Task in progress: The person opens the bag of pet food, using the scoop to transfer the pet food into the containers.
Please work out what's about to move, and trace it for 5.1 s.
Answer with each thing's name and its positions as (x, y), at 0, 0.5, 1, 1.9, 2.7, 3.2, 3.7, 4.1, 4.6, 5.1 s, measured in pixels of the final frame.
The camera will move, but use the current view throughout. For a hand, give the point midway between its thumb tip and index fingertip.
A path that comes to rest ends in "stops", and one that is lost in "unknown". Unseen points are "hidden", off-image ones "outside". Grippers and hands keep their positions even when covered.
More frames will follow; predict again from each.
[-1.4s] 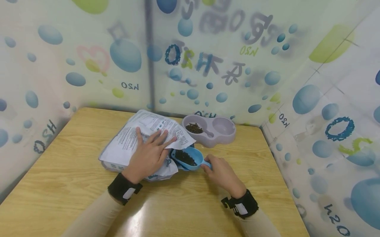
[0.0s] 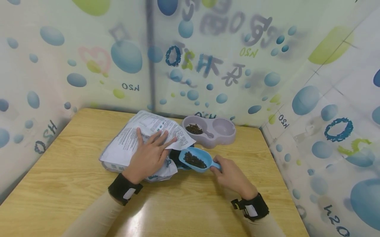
blue plastic scoop: (198, 160) (206, 159) (214, 151) (213, 132) (209, 128) (208, 126) stops
right hand: (208, 167) (217, 167) (225, 160) (224, 142) (218, 134) (215, 131) (214, 128) stops

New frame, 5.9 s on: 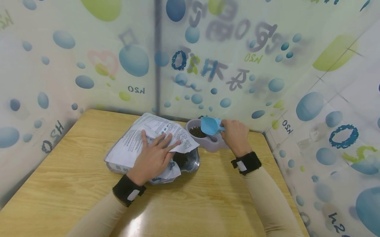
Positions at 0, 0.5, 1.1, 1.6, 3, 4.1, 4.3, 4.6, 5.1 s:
blue plastic scoop: (211, 126) (212, 127) (212, 131) (213, 137) (212, 161) (201, 165) (199, 165) (197, 165) (195, 164)
right hand: (218, 128) (219, 130) (220, 135) (221, 145) (222, 167) (208, 167) (206, 167) (204, 166) (202, 166)

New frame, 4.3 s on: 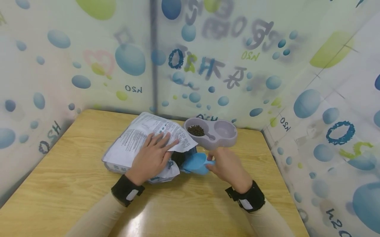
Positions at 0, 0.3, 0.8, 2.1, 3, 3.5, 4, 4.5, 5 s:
right hand: (204, 165) (202, 165) (200, 165) (201, 168) (199, 167) (203, 169) (203, 168) (205, 170) (210, 171)

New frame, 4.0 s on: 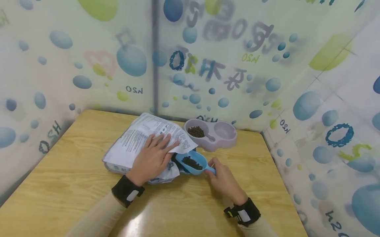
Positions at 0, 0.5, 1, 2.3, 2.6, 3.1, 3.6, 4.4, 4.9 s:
blue plastic scoop: (194, 163) (196, 164) (200, 165) (207, 163) (213, 154) (224, 141) (230, 135) (233, 134) (235, 133)
right hand: (203, 169) (205, 171) (210, 172) (216, 172) (221, 164) (231, 151) (237, 143) (239, 138) (242, 137)

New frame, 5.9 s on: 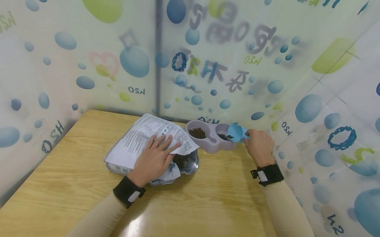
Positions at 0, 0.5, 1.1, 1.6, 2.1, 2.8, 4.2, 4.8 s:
blue plastic scoop: (236, 133) (235, 133) (231, 136) (221, 145) (216, 162) (205, 170) (198, 169) (196, 167)
right hand: (244, 136) (243, 137) (239, 142) (229, 153) (226, 166) (214, 173) (205, 171) (201, 169)

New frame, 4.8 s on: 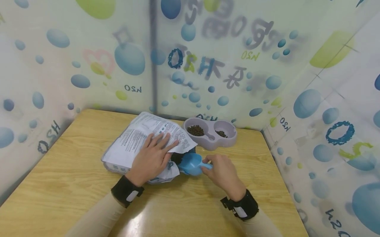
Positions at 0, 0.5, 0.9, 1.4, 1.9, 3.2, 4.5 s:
right hand: (199, 167) (200, 168) (199, 167) (199, 167) (197, 167) (200, 169) (206, 170)

